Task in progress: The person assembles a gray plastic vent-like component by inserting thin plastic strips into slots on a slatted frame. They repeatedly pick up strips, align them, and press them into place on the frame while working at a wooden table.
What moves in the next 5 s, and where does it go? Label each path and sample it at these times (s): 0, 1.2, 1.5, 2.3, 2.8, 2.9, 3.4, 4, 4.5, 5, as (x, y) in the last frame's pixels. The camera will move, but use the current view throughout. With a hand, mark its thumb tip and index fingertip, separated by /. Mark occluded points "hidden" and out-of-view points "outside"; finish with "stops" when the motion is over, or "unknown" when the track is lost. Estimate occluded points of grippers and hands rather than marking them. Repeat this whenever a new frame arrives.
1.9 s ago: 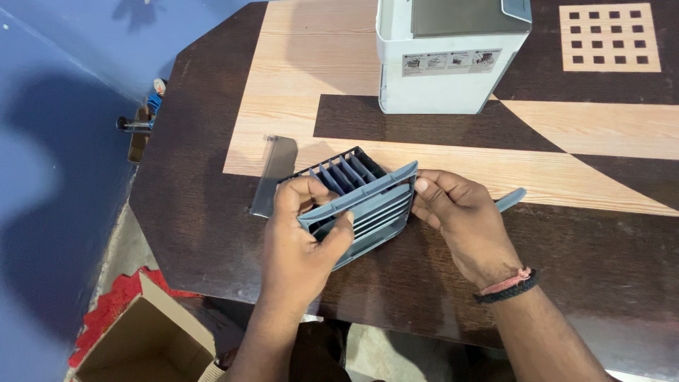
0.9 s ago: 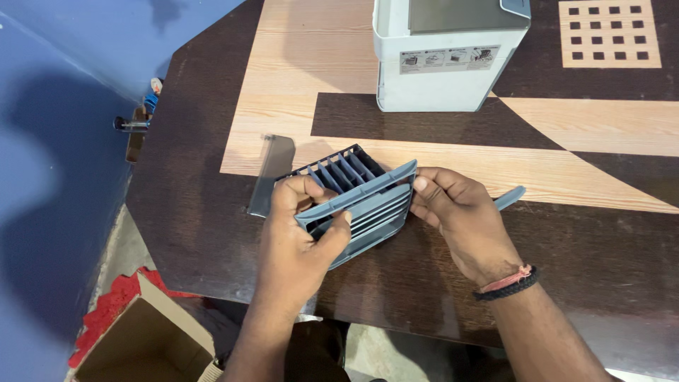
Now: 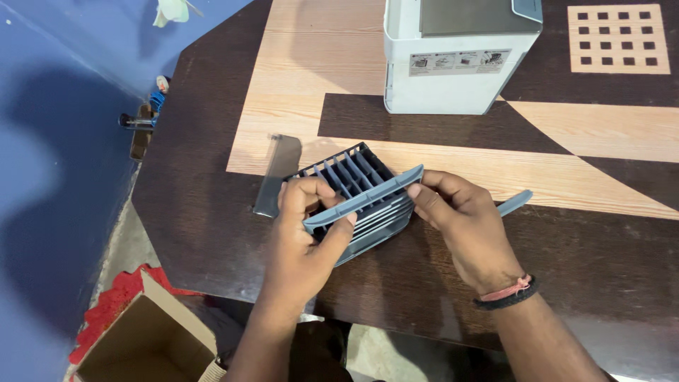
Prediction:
gray slatted plastic vent frame: (367, 215) (360, 215) (362, 215) (395, 201) (408, 197) (406, 197) (413, 195) stops
left hand: (352, 218)/(333, 195) (340, 219)/(321, 186) (324, 208)/(314, 187) (327, 171)/(335, 153) (332, 167)/(365, 167) (328, 171)/(364, 179) (367, 178)/(376, 178) (366, 181)/(375, 172) (358, 179)/(371, 162) (357, 183)/(367, 165)
right hand: (416, 191)/(406, 182) (407, 196)/(403, 181) (428, 182)/(410, 183) (460, 173)/(456, 166) (479, 169)/(476, 167) (477, 169)/(473, 166) (475, 172)/(474, 166) (477, 176)/(475, 163) (484, 176)/(477, 166) (478, 174)/(474, 160)

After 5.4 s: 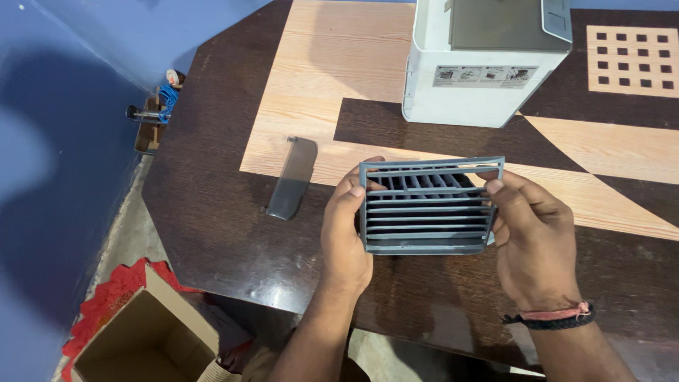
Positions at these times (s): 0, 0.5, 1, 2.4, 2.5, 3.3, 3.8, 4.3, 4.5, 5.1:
left hand: (355, 188)/(381, 165) (354, 184)/(361, 186) (357, 181)/(367, 187) (361, 187)/(382, 174) (361, 188)/(377, 185) (365, 186)/(373, 187) (360, 182)/(379, 170) (361, 184)/(384, 184) stops
right hand: (496, 190)/(487, 176) (503, 185)/(484, 171) (501, 184)/(480, 170) (499, 187)/(488, 188) (499, 187)/(489, 188) (502, 189)/(489, 181) (500, 185)/(490, 184) (488, 192)/(487, 186) (485, 196)/(487, 187) (483, 199)/(485, 185)

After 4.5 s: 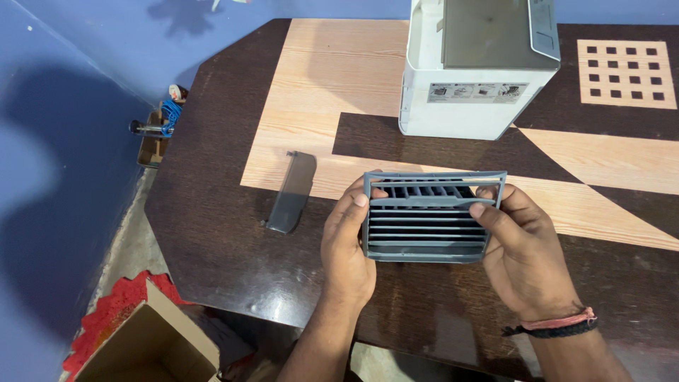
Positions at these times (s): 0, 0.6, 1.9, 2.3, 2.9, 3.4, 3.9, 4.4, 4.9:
gray slatted plastic vent frame: (431, 218) (430, 216) (427, 214) (427, 213) (425, 213) (429, 211) (449, 226) (452, 227) (456, 226)
left hand: (357, 196)/(380, 198) (358, 198)/(378, 200) (350, 198)/(375, 181) (352, 197)/(377, 185) (351, 199)/(375, 180) (348, 204)/(368, 186) (373, 206)/(387, 197) (381, 208)/(391, 207) (387, 209)/(396, 210)
right hand: (479, 209)/(481, 201) (477, 212)/(479, 198) (495, 200)/(471, 193) (491, 205)/(469, 189) (488, 203)/(471, 185) (493, 209)/(517, 182) (456, 233)/(468, 220) (433, 237)/(441, 226) (436, 233)/(443, 224)

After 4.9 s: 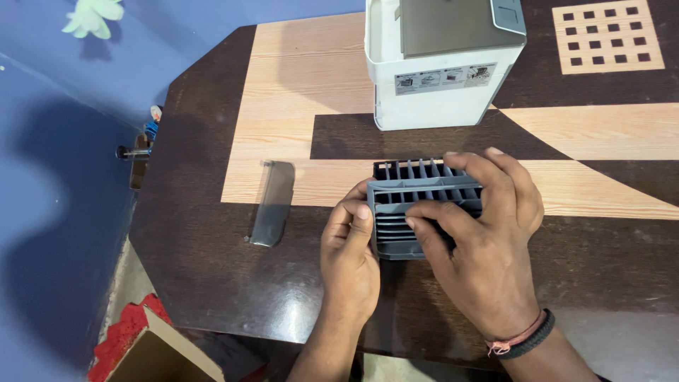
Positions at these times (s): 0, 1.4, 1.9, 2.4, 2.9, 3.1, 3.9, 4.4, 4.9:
gray slatted plastic vent frame: (433, 220) (427, 209) (416, 202) (422, 208) (452, 257) (492, 270) (511, 216) (504, 201) (480, 191)
left hand: (362, 208)/(373, 209) (349, 200)/(359, 191) (334, 199)/(348, 197) (348, 209)/(352, 205) (372, 262)/(370, 242) (410, 274)/(404, 252) (442, 217)/(432, 192) (434, 190)/(433, 169) (404, 194)/(403, 167)
right hand: (412, 229)/(418, 219) (497, 186)/(495, 181) (485, 199)/(485, 164) (499, 201)/(500, 168) (548, 269)/(559, 224) (596, 292)/(615, 246) (598, 228)/(603, 195) (590, 204)/(581, 195) (570, 188)/(562, 172)

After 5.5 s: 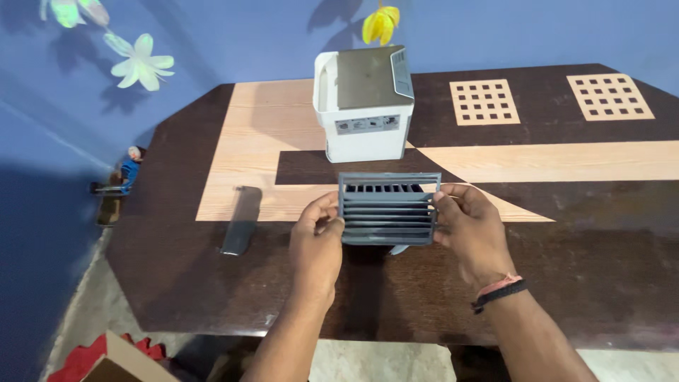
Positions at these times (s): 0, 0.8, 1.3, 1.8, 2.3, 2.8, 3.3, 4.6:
gray slatted plastic vent frame: (388, 209) (380, 215) (379, 225) (379, 228) stops
left hand: (340, 217)/(340, 196) (328, 215)/(331, 210) (329, 212)/(339, 212) (340, 214)/(341, 221) (345, 220)/(334, 232) (348, 238)/(342, 238) (347, 239)/(342, 239) (334, 216)/(334, 207)
right hand: (440, 195)/(435, 195) (435, 211)/(438, 196) (419, 217)/(421, 205) (422, 226)/(424, 215) (424, 225)/(429, 209) (426, 223)/(429, 206) (420, 233)/(427, 220) (430, 213)/(433, 207)

